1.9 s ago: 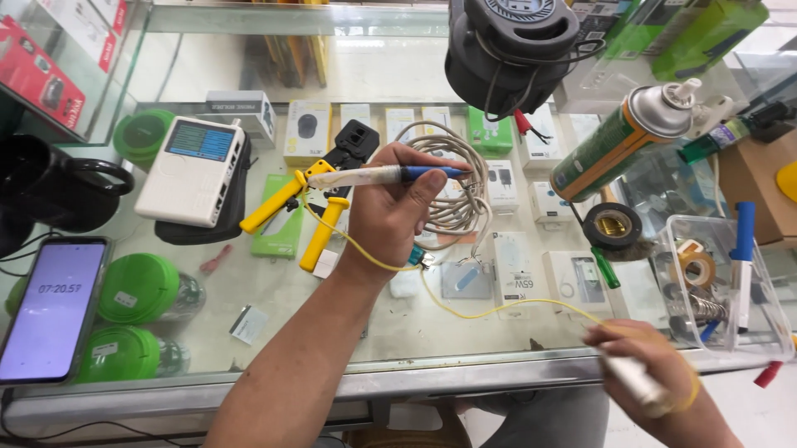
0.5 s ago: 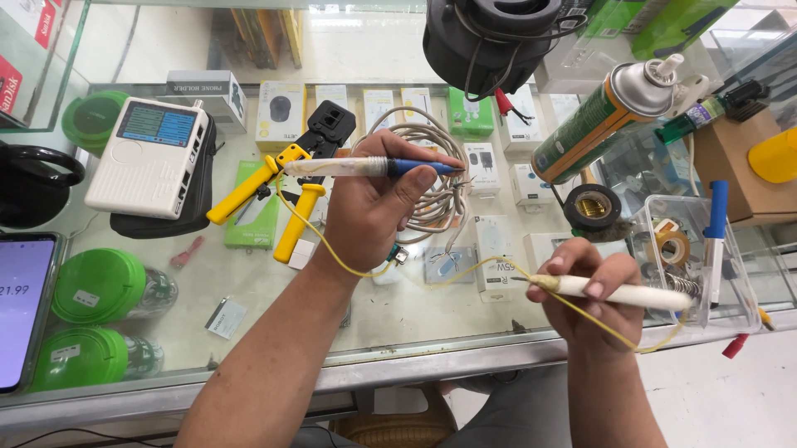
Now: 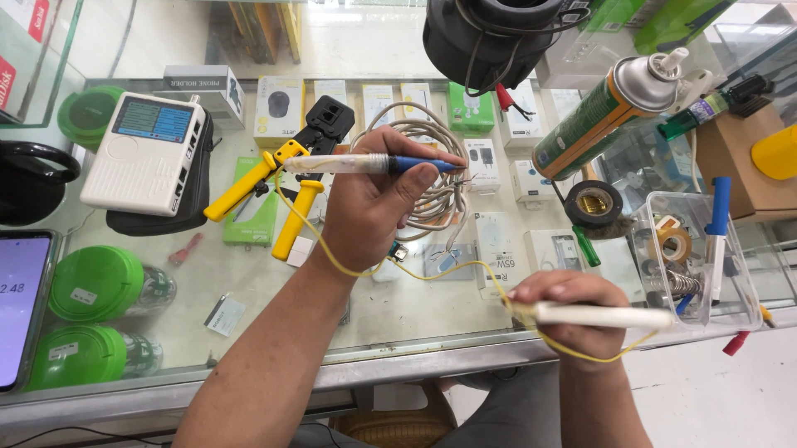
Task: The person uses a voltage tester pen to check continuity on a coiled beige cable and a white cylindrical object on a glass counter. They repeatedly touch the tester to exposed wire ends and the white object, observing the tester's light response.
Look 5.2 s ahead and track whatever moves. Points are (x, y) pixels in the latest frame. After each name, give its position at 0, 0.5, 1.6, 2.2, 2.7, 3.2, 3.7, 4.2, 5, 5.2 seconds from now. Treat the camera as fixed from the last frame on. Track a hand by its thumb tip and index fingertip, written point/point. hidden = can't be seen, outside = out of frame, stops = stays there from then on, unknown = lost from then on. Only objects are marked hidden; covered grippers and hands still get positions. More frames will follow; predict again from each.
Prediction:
clear and blue tester pen: (372, 164) (376, 165) (380, 166) (378, 167) (382, 170) (383, 171) (383, 173) (388, 175) stops
white cylindrical probe: (593, 316) (547, 287) (545, 273) (543, 276) (555, 275) (560, 272) (565, 305) (562, 301) (564, 294) (575, 285)
left hand: (433, 167)/(427, 161) (435, 168)/(432, 163) (439, 172)/(436, 166) (437, 173)/(434, 166) (440, 174)/(437, 167) (441, 176)/(436, 168) (444, 177)/(440, 170) (448, 181)/(445, 173) stops
right hand: (557, 330)/(551, 305) (513, 282)/(503, 270) (514, 265)/(496, 254) (509, 264)/(494, 252) (516, 257)/(514, 256) (522, 259)/(524, 258) (499, 290)/(511, 276) (503, 279)/(507, 271) (502, 274)/(505, 268) (517, 267)/(518, 263)

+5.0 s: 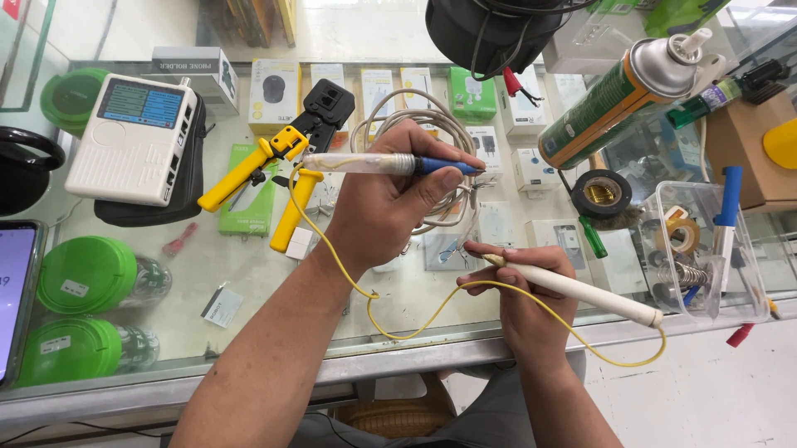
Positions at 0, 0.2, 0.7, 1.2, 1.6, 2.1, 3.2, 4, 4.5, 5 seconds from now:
clear and blue tester pen: (394, 163) (395, 166) (393, 166) (394, 167) (394, 167) (398, 171) (414, 202) (438, 201) (423, 222) (427, 203)
white cylindrical probe: (573, 289) (584, 278) (560, 249) (573, 257) (576, 258) (612, 261) (571, 298) (570, 308) (574, 298) (571, 296)
coiled beige cable: (417, 159) (419, 161) (418, 162) (422, 163) (423, 163) (431, 162) (454, 143) (448, 146) stops
left hand: (457, 171)/(454, 163) (459, 174)/(455, 165) (457, 174)/(454, 166) (461, 175)/(458, 164) (462, 175)/(456, 165) (466, 180)/(460, 167) (491, 220)/(489, 205) (503, 221)/(500, 209) (490, 236)/(483, 221) (500, 224)/(493, 217)
right hand: (508, 267)/(511, 260) (524, 260)/(525, 256) (531, 240)/(520, 239) (535, 243)/(531, 243) (532, 243)/(528, 243) (547, 245)/(537, 248) (510, 250)/(488, 252) (508, 257)/(496, 260) (515, 248)/(499, 245) (513, 246)/(499, 244)

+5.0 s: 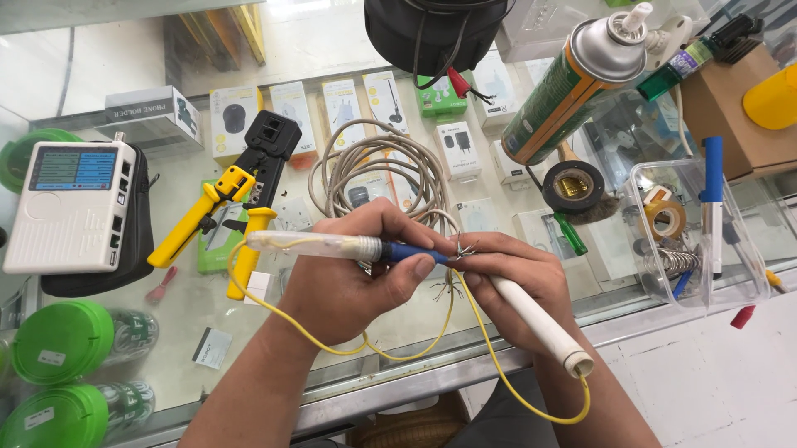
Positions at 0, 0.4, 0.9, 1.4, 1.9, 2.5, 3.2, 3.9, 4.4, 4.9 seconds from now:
clear and blue tester pen: (351, 248) (322, 285) (414, 292) (409, 299) (413, 302) (390, 292) (402, 297) (415, 308) (419, 308) (413, 313)
white cylindrical probe: (533, 317) (523, 313) (498, 327) (500, 327) (499, 329) (496, 317) (614, 271) (615, 297) (630, 287) (589, 307)
coiled beige cable: (379, 182) (380, 183) (386, 180) (383, 180) (386, 180) (399, 178) (403, 183) (399, 195) stops
left hand: (431, 261)/(427, 250) (392, 217)/(411, 208) (450, 244)/(438, 239) (428, 242)/(428, 246) (438, 250)/(441, 246) (382, 240)/(383, 235) (431, 238)/(416, 254) (451, 260)/(449, 235) (449, 258)/(451, 236) (458, 261)/(458, 241)
right hand: (467, 269)/(453, 267) (463, 260)/(447, 260) (457, 265)/(444, 249) (461, 262)/(446, 246) (463, 264)/(448, 245) (473, 252)/(466, 232) (524, 248)/(509, 217) (532, 230)/(515, 232) (534, 227)/(518, 230) (501, 245)/(503, 240)

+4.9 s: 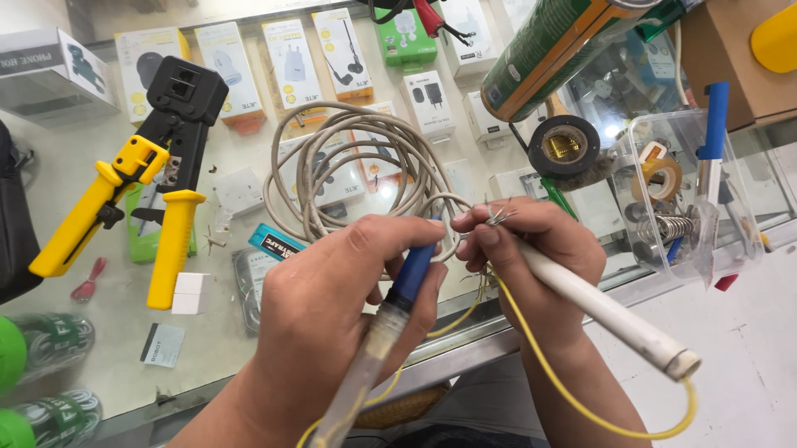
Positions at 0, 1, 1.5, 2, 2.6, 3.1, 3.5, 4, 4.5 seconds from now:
clear and blue tester pen: (380, 339) (383, 363) (383, 366) (348, 353) (355, 348) (365, 346) (376, 359) (367, 359) (375, 363)
white cylindrical probe: (595, 304) (551, 320) (541, 333) (578, 337) (622, 394) (528, 403) (514, 391) stops
coiled beige cable: (357, 172) (358, 175) (361, 176) (358, 179) (332, 197) (332, 185) (325, 181) (333, 181) (327, 179)
left hand: (437, 261)/(436, 238) (460, 286)/(463, 263) (465, 280)/(456, 264) (451, 273)/(439, 257) (450, 281)/(433, 266) (439, 275)/(425, 266) (425, 277)/(419, 272) (439, 274)/(425, 265) (434, 274)/(424, 270)
right hand: (487, 229)/(489, 222) (461, 239)/(459, 229) (457, 246)/(456, 243) (489, 271)/(460, 230) (563, 337)/(589, 309) (464, 346)/(484, 325) (455, 332)/(477, 310) (448, 341)/(470, 318) (444, 338)/(467, 316)

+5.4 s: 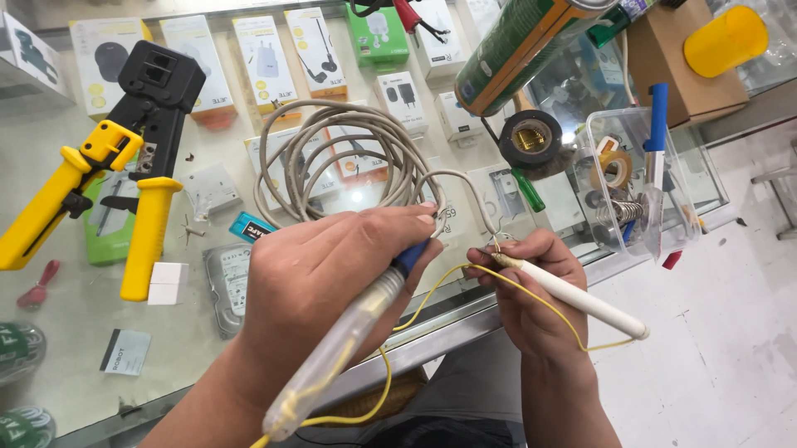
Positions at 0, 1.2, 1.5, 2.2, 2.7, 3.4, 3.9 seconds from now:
clear and blue tester pen: (355, 326) (355, 316) (351, 316) (302, 254) (307, 262) stops
white cylindrical probe: (573, 296) (564, 279) (562, 272) (563, 276) (560, 277) (570, 276) (573, 299)
coiled beige cable: (341, 168) (356, 165) (360, 165) stops
left hand: (439, 242)/(424, 231) (443, 238)/(431, 227) (441, 238)/(429, 226) (412, 227)/(403, 208) stops
right hand: (507, 271)/(509, 256) (505, 268)/(496, 241) (509, 262)/(493, 241) (505, 267)/(495, 248) (500, 275)/(491, 256) (509, 265)/(497, 250) (495, 275)/(503, 256)

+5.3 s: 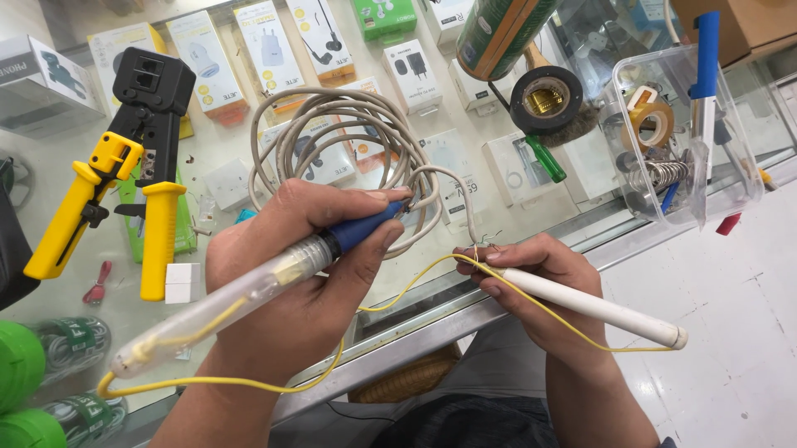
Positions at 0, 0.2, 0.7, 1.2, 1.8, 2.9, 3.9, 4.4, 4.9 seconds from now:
white cylindrical probe: (584, 304) (581, 305) (581, 304) (585, 298) (589, 294) (598, 293) (601, 286) stops
right hand: (486, 284)/(497, 267) (483, 283)/(495, 264) (485, 281)/(497, 268) (487, 287)/(501, 266) (494, 274)/(506, 260) (499, 273)/(509, 260) (505, 271)/(513, 259) (513, 276)/(520, 264) (514, 276)/(521, 264)

